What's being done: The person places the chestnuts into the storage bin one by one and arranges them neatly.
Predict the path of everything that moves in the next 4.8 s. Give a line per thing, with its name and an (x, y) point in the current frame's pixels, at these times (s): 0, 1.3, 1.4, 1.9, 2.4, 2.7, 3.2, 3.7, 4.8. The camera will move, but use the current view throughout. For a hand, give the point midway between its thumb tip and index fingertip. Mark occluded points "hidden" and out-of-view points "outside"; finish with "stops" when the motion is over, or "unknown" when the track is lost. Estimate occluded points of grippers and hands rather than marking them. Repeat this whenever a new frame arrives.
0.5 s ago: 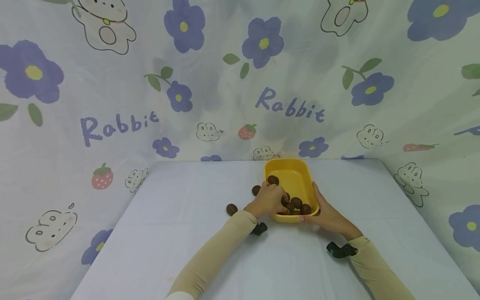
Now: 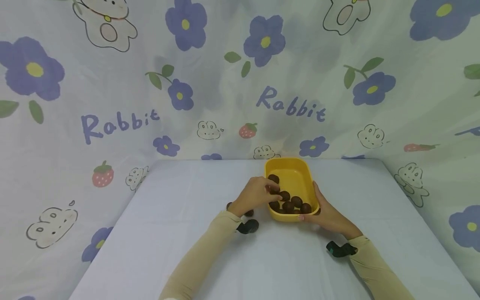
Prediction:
brown chestnut: (229, 206) (229, 206) (229, 206) (231, 208) (231, 205) (236, 197) (259, 191) (277, 188) (300, 192)
left hand: (273, 195) (224, 209) (224, 210) (225, 211) (224, 208) (230, 201) (253, 194) (270, 190) (293, 194)

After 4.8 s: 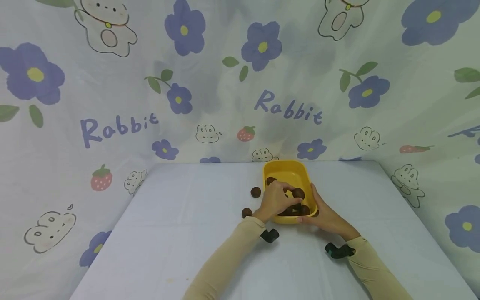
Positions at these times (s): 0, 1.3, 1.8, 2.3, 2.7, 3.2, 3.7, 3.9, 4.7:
left hand: (291, 196) (298, 200) (297, 202) (297, 199) (286, 185) (249, 175) (245, 182) (246, 185) (247, 192)

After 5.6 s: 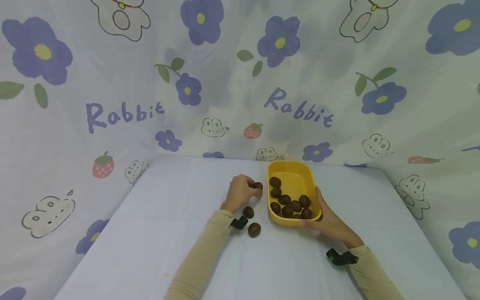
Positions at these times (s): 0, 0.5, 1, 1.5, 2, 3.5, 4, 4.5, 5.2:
brown chestnut: (257, 187) (260, 184) (269, 181) (283, 183) (294, 189) (296, 195) stops
left hand: (251, 189) (253, 186) (260, 183) (274, 184) (286, 190) (288, 196) (289, 196) (288, 198) (287, 189)

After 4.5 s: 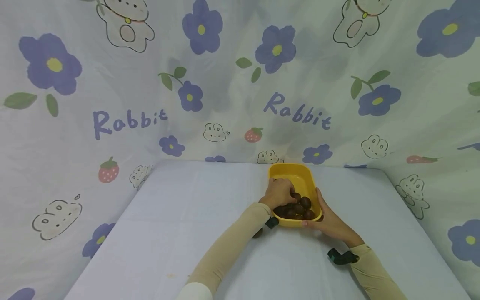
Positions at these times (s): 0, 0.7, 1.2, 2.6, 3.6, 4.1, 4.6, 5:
brown chestnut: (250, 214) (250, 214) (250, 214) (250, 214) (250, 214) (247, 210) (248, 202) (251, 194)
left hand: (289, 200) (288, 190) (265, 182) (241, 209) (243, 216) (241, 213) (242, 205) (245, 195)

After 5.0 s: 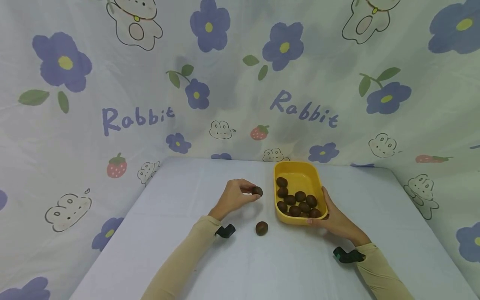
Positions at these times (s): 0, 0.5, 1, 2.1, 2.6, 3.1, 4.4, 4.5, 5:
brown chestnut: (257, 192) (266, 183) (276, 178) (289, 181) (292, 183) (293, 187) stops
left hand: (251, 194) (260, 184) (270, 180) (284, 182) (286, 184) (289, 188) (287, 191) (288, 189) (276, 175)

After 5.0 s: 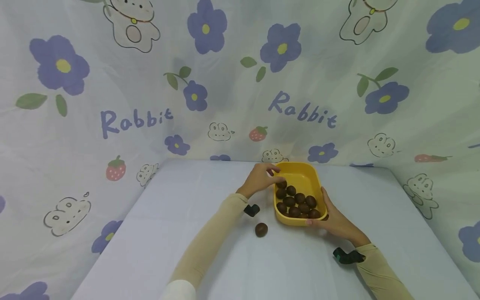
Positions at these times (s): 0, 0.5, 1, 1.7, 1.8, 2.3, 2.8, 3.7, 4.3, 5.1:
brown chestnut: (261, 229) (261, 229) (261, 229) (261, 229) (261, 229) (261, 229) (261, 229) (261, 229) (255, 217) (270, 193)
left hand: (275, 175) (259, 181) (248, 198) (251, 221) (252, 224) (254, 231) (254, 233) (253, 232) (247, 221) (262, 195)

